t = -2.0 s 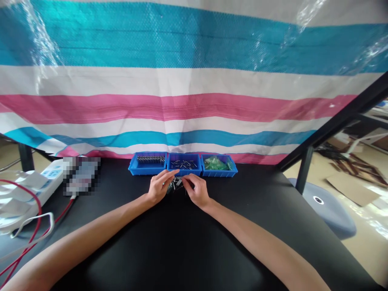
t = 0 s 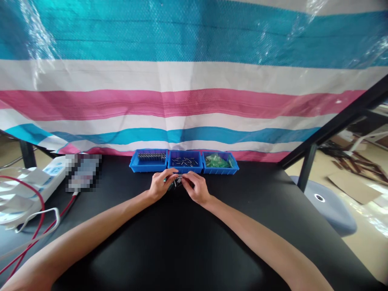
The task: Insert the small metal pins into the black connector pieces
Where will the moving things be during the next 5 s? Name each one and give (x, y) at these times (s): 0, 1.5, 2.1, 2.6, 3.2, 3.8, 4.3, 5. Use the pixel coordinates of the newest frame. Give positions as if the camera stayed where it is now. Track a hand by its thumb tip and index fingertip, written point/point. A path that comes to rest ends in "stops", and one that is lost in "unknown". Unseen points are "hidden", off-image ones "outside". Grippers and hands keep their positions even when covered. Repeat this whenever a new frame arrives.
small metal pin: hidden hidden (183, 170) (189, 164) (191, 169) (186, 174) hidden hidden
right hand: (183, 180)/(180, 180) (184, 180)/(180, 177) (186, 177)/(185, 182) (191, 170)/(188, 175) (192, 169)/(189, 175) (187, 173)/(185, 177) (179, 182)/(182, 179) (182, 179)/(184, 177)

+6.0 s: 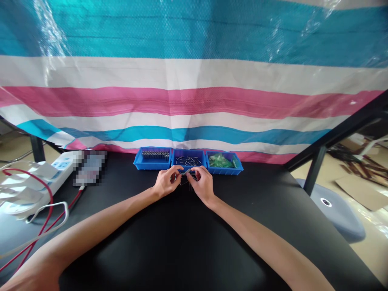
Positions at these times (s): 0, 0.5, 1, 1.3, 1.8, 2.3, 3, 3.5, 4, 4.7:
right hand: (188, 173)/(191, 172) (189, 172)/(191, 172) (188, 174)/(189, 173) (188, 174)/(189, 172) (188, 175)/(188, 173) (188, 174)/(187, 173) (187, 176)/(185, 172) (189, 174)/(188, 178) (190, 173)/(188, 180) (185, 178)/(183, 173)

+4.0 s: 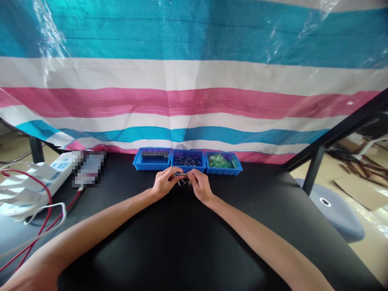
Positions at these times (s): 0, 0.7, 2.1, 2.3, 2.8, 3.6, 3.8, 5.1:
left hand: (183, 176)/(182, 171) (181, 175)/(178, 170) (179, 174)/(179, 172) (182, 178)/(184, 172) (183, 179)/(185, 178) (177, 174)/(176, 181) (183, 179)/(183, 174) (180, 176)/(182, 172)
right hand: (189, 173)/(187, 180) (184, 178)/(182, 173) (189, 175)/(186, 178) (191, 174)/(191, 184) (191, 174)/(191, 187) (189, 176)/(190, 186) (190, 175)/(191, 186) (193, 176)/(185, 176)

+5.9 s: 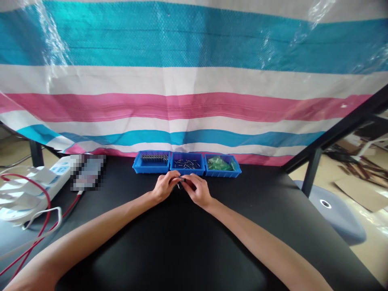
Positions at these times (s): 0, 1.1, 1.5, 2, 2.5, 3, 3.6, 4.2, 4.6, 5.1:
black connector strip: (179, 179) (161, 157) (160, 159) (161, 159) (161, 161) (158, 161) (158, 161) hidden hidden hidden
small green plastic bag: hidden (168, 185) (168, 185) (168, 185) (168, 185) (168, 185) (172, 185) (177, 178) (186, 173) (184, 174)
left hand: (179, 179)/(179, 174) (165, 156)/(165, 155) (162, 160)/(163, 158) (162, 160)/(162, 161) (163, 161)/(167, 162) (165, 178)/(167, 179) (166, 187)/(168, 189) (175, 176)/(176, 178) (183, 174)/(182, 169) (181, 175)/(178, 177)
right hand: (184, 183)/(181, 178) (186, 178)/(184, 185) (185, 178)/(185, 186) (185, 179)/(185, 187) (185, 179)/(185, 187) (184, 179)/(184, 186) (184, 179)/(185, 188) (182, 182)/(180, 179) (187, 176)/(189, 182) (186, 179)/(187, 186)

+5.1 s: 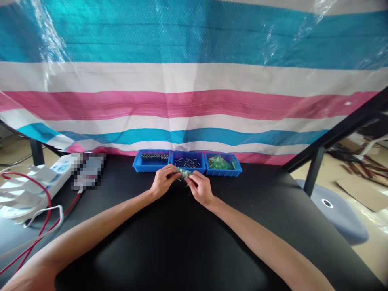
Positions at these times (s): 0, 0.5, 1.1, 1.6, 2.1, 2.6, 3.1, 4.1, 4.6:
small green plastic bag: (184, 173) (186, 174) (183, 173) (182, 174) (184, 171) (182, 172) (182, 174) (207, 156) (211, 160)
right hand: (186, 179)/(187, 185) (190, 176)/(188, 182) (190, 176)/(188, 176) (187, 179)/(188, 181) (189, 176)/(190, 181) (188, 176)/(190, 184) (188, 177)/(187, 177) (212, 154)/(212, 159) (210, 162)/(214, 166)

